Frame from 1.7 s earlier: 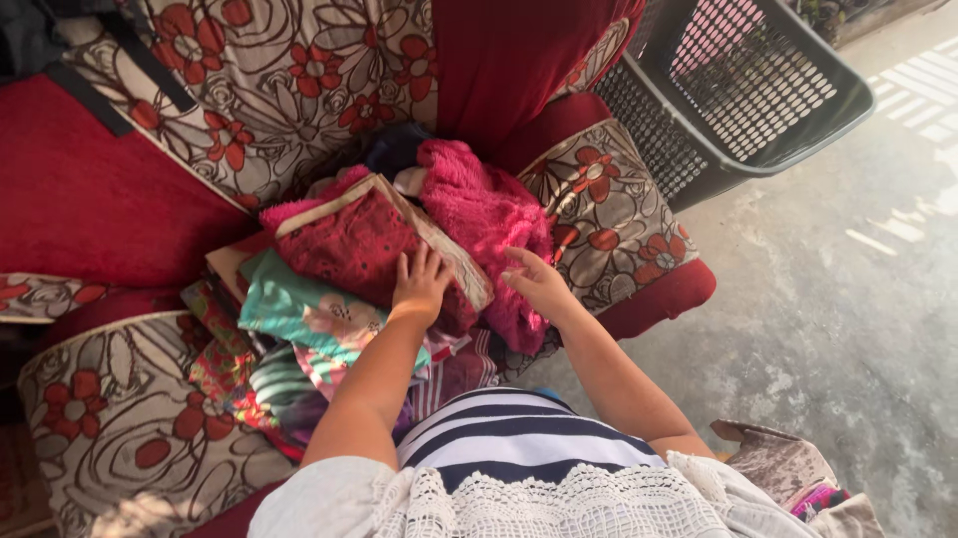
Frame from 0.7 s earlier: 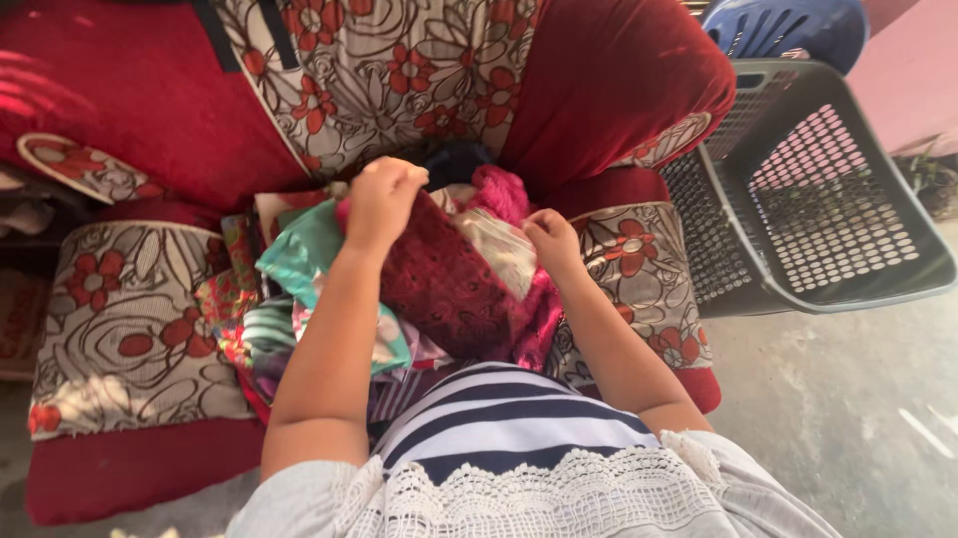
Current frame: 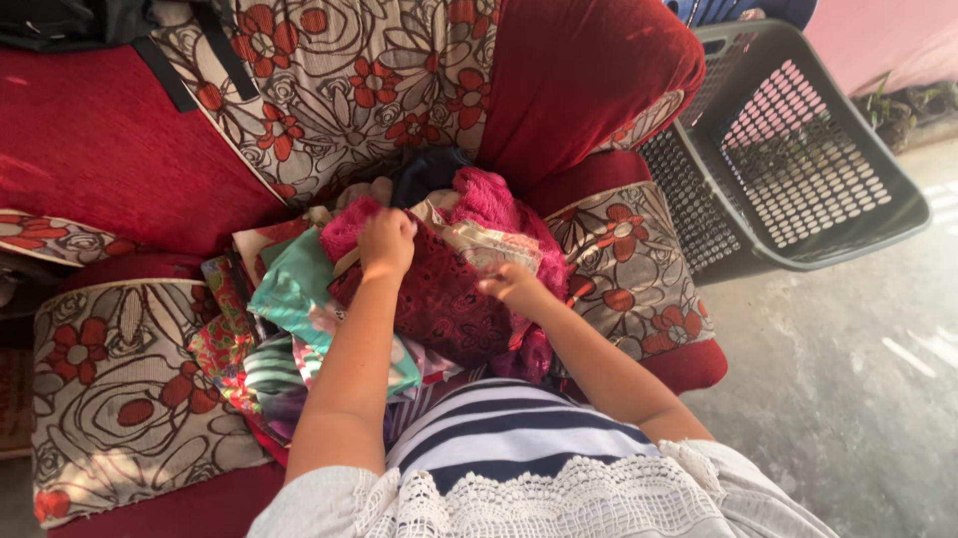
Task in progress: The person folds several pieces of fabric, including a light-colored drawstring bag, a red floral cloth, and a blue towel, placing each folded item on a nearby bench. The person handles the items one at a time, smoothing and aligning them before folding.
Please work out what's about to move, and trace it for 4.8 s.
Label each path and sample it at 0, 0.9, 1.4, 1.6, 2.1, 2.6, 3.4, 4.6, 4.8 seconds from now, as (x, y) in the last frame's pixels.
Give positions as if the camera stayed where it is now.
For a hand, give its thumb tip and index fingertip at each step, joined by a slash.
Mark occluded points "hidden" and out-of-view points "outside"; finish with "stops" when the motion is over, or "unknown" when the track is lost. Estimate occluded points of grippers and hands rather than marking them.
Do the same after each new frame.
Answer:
red floral drawstring cloth: (445, 299) (398, 151) (461, 222) (480, 257) (534, 258) (499, 249) (532, 271) (494, 239) (534, 249)
left hand: (410, 225)/(401, 230) (485, 201)/(489, 199) (474, 241)/(459, 224) (478, 226)/(464, 204) (444, 219)/(450, 216) (399, 173)/(398, 155) (454, 285)/(461, 256) (524, 266)/(527, 242) (475, 269)/(494, 231)
right hand: (480, 286)/(477, 277) (533, 200)/(518, 192) (544, 221)/(541, 220) (549, 227)/(543, 227) (659, 216)/(652, 223) (606, 297)/(615, 289) (636, 262)/(632, 247) (544, 284)/(556, 237) (623, 255)/(620, 230)

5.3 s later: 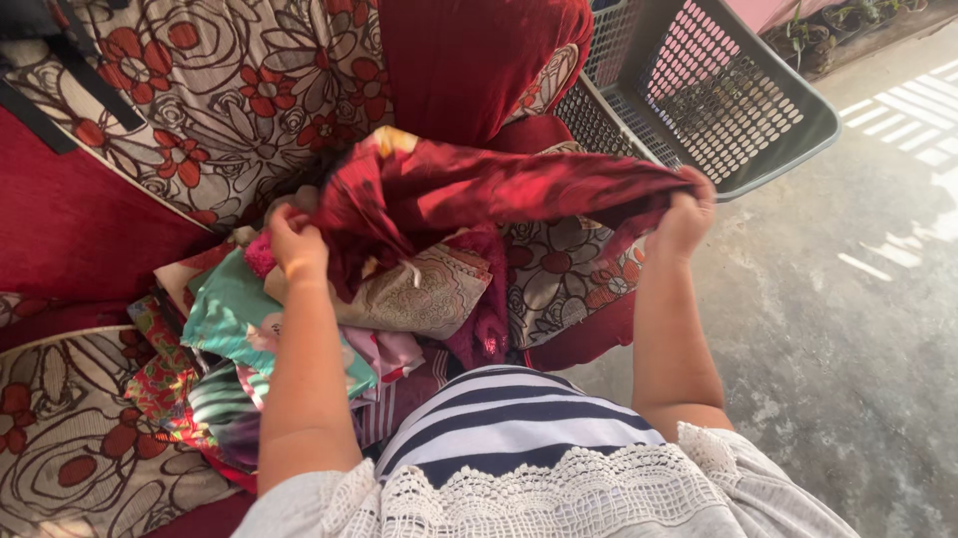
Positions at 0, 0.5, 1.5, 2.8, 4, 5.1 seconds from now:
red floral drawstring cloth: (472, 187) (469, 213) (451, 190) (449, 240) (528, 239) (424, 220)
left hand: (315, 222)/(295, 203) (432, 234)/(430, 221) (291, 262)/(275, 259) (529, 257)/(521, 262) (513, 318)/(518, 307) (385, 252)/(370, 239)
right hand: (672, 188)/(683, 168) (626, 193)/(630, 192) (593, 240)/(600, 228) (628, 259)/(656, 247) (701, 228)/(751, 228) (486, 251)/(498, 202)

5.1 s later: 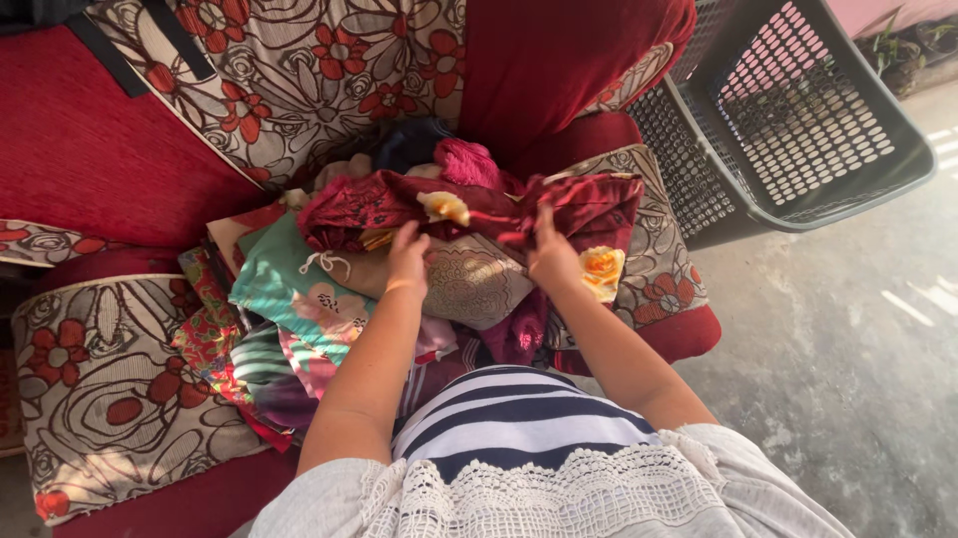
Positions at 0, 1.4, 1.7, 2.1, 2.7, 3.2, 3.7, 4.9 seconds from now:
red floral drawstring cloth: (472, 209) (542, 185) (548, 201) (564, 206) (536, 196) (509, 192) (480, 208) (395, 255)
left hand: (426, 236)/(413, 219) (374, 194)/(364, 183) (346, 206)/(342, 200) (359, 189)/(345, 198) (386, 183)/(391, 191) (417, 241)/(413, 237) (346, 252)/(370, 245) (214, 284)/(222, 275)
right hand: (530, 251)/(551, 202) (659, 251)/(684, 233) (729, 273)/(745, 262) (767, 276)/(803, 272) (701, 233)/(736, 210) (662, 198)/(695, 170) (557, 208)/(560, 177) (527, 175)/(532, 135)

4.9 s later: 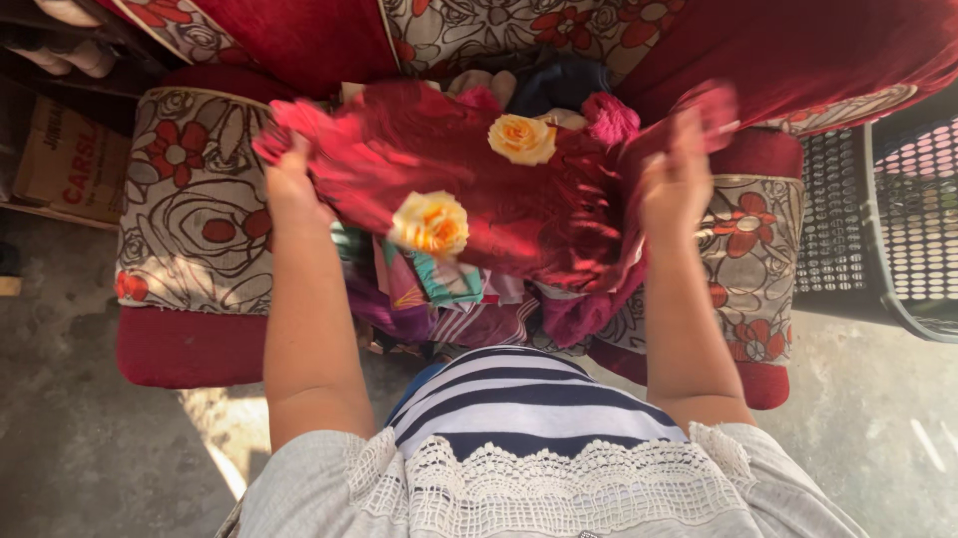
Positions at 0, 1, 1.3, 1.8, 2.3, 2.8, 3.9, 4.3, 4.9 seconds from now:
red floral drawstring cloth: (486, 187) (430, 173) (437, 173) (449, 199) (436, 220) (434, 219) (498, 203) (503, 206) (498, 211)
left hand: (298, 140)/(307, 134) (178, 155)/(148, 148) (240, 129)/(206, 114) (239, 182)/(223, 166) (166, 229)/(161, 218) (160, 259)/(147, 245) (377, 222)/(353, 199) (357, 238)/(341, 236) (365, 219)/(341, 220)
right hand: (661, 161)/(692, 119) (646, 219)/(674, 200) (618, 215)/(645, 201) (419, 295)/(400, 232) (425, 289)/(394, 269) (417, 311)/(397, 268) (495, 194)/(502, 193) (507, 204)/(520, 194) (473, 241)/(482, 203)

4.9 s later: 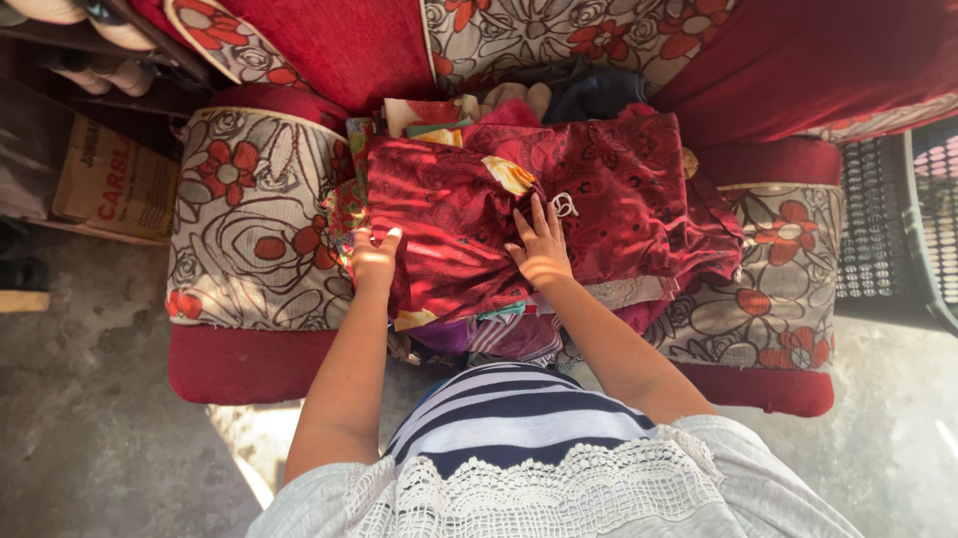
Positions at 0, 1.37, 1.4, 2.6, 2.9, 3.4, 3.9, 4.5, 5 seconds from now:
red floral drawstring cloth: (531, 217) (509, 223) (511, 222) (490, 233) (486, 234) (495, 255) (498, 268) (497, 281) (511, 269)
left hand: (398, 229)/(373, 230) (355, 206)/(354, 203) (364, 205)/(364, 200) (309, 248)/(303, 246) (315, 256)/(268, 225) (355, 342)/(313, 316) (383, 395)/(365, 372) (357, 377)/(352, 375) (376, 362)/(360, 371)
right hand: (507, 248)/(515, 209) (472, 258)/(467, 242) (476, 252)/(470, 236) (492, 236)/(503, 218) (483, 242)/(506, 206) (385, 245)/(384, 221) (350, 216)/(359, 203) (377, 295)/(360, 257) (421, 281)/(416, 264)

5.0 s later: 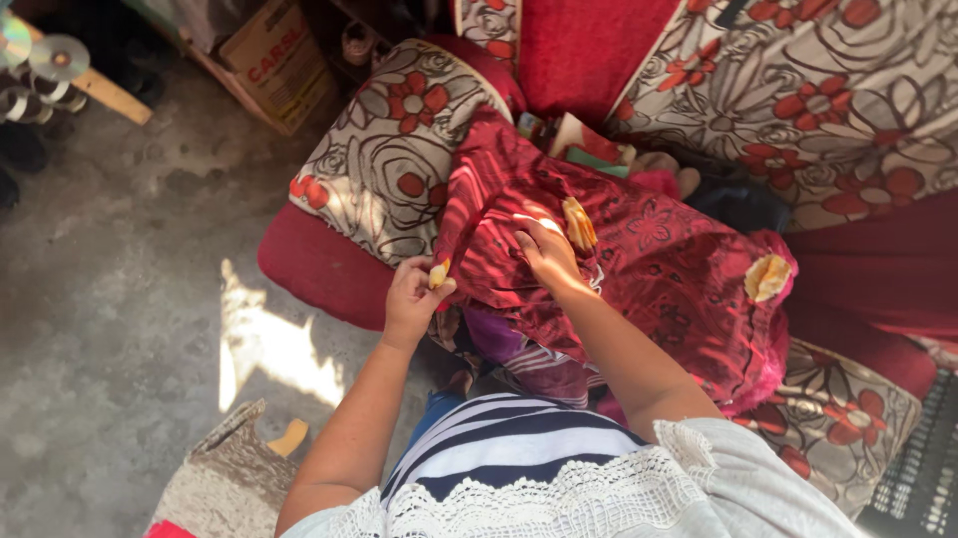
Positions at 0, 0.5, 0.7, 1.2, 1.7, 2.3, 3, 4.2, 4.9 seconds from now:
red floral drawstring cloth: (614, 262) (628, 243) (631, 240) (626, 241) (603, 245) (568, 238) (601, 233) (585, 221) (586, 215)
left hand: (453, 285)/(434, 286) (579, 323)/(561, 311) (585, 326)/(576, 313) (555, 274)/(544, 236) (485, 208)/(471, 182) (528, 289)/(526, 232) (581, 279)/(589, 230) (611, 309)/(619, 272) (640, 273)/(672, 265)
right hand: (520, 235)/(519, 218) (601, 237)/(589, 219) (610, 251)/(605, 231) (636, 262)/(640, 239) (558, 261)/(550, 247) (529, 256)/(542, 237) (725, 267)/(725, 261) (684, 286)/(706, 282) (674, 319)/(702, 309)

